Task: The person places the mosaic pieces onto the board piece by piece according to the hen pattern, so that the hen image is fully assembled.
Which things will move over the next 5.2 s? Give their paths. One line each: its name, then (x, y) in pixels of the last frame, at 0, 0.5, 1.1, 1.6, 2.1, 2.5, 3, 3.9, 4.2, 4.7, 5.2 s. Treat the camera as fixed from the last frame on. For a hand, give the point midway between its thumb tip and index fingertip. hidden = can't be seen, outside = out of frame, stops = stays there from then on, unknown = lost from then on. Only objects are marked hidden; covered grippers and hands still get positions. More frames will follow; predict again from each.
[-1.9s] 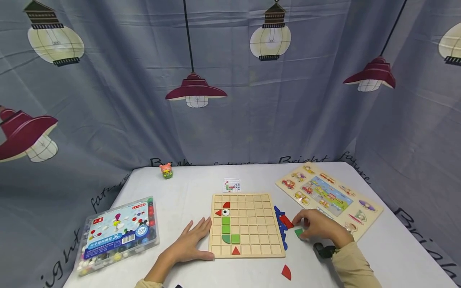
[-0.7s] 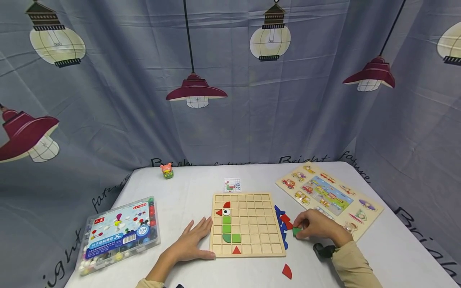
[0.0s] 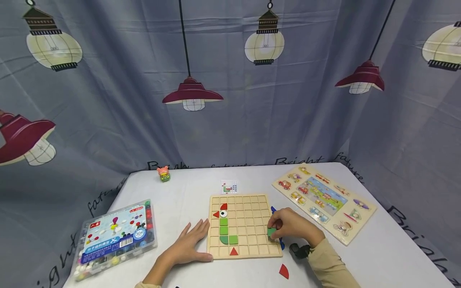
green quarter-circle piece: (272, 233) (249, 236) (242, 239) stops
right hand: (274, 235) (252, 238) (247, 242) (243, 243) (243, 243) (245, 239) (264, 242) (287, 274) stops

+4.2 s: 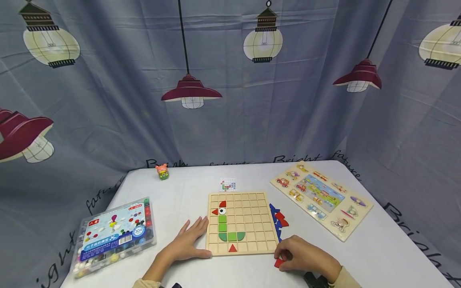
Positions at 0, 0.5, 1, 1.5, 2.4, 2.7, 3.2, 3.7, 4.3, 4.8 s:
red quarter-circle piece: (279, 262) (281, 264) (281, 264) (261, 241) (233, 225) stops
right hand: (282, 268) (285, 269) (285, 270) (266, 245) (237, 229) (237, 230) (235, 230) (237, 229) (261, 216) (286, 220)

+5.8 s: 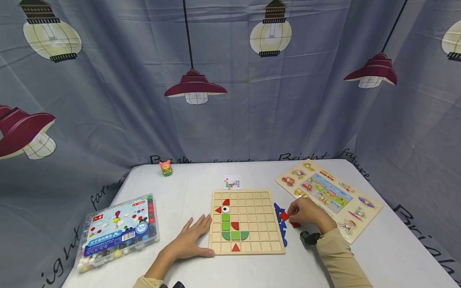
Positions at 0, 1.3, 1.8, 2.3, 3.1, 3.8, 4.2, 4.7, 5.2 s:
red square piece: (285, 216) (288, 212) (283, 212) (268, 212) (243, 224) stops
right hand: (294, 220) (292, 215) (288, 214) (272, 214) (247, 227) (247, 229) (248, 228) (256, 223) (289, 218)

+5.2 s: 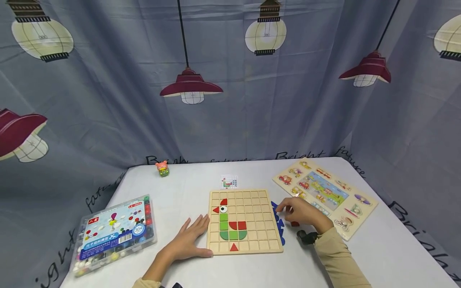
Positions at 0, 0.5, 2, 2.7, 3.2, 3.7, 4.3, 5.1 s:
red quarter-circle piece: (295, 224) (294, 223) (291, 220) (282, 214) (272, 213) (258, 212) (252, 225) (250, 224)
right hand: (286, 216) (298, 226) (295, 224) (284, 218) (274, 217) (261, 216) (254, 229) (255, 224)

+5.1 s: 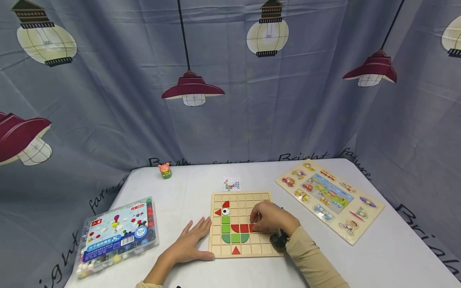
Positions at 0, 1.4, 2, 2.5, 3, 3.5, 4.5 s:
blue semicircle piece: hidden (287, 223) (286, 218) (286, 217) (285, 215) (278, 213) (256, 218)
right hand: (258, 227) (290, 222) (292, 220) (290, 221) (290, 219) (282, 216) (259, 220)

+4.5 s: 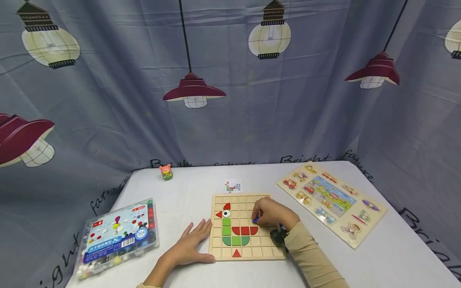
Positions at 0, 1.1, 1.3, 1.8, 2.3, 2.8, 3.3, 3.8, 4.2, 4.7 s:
blue semicircle piece: hidden hidden hidden hidden (281, 211) (282, 212) (284, 212) (284, 210) (281, 207) (263, 214)
right hand: (260, 223) (258, 225) (261, 223) (277, 215) (285, 213) (289, 215) (290, 215) (290, 213) (286, 209) (268, 215)

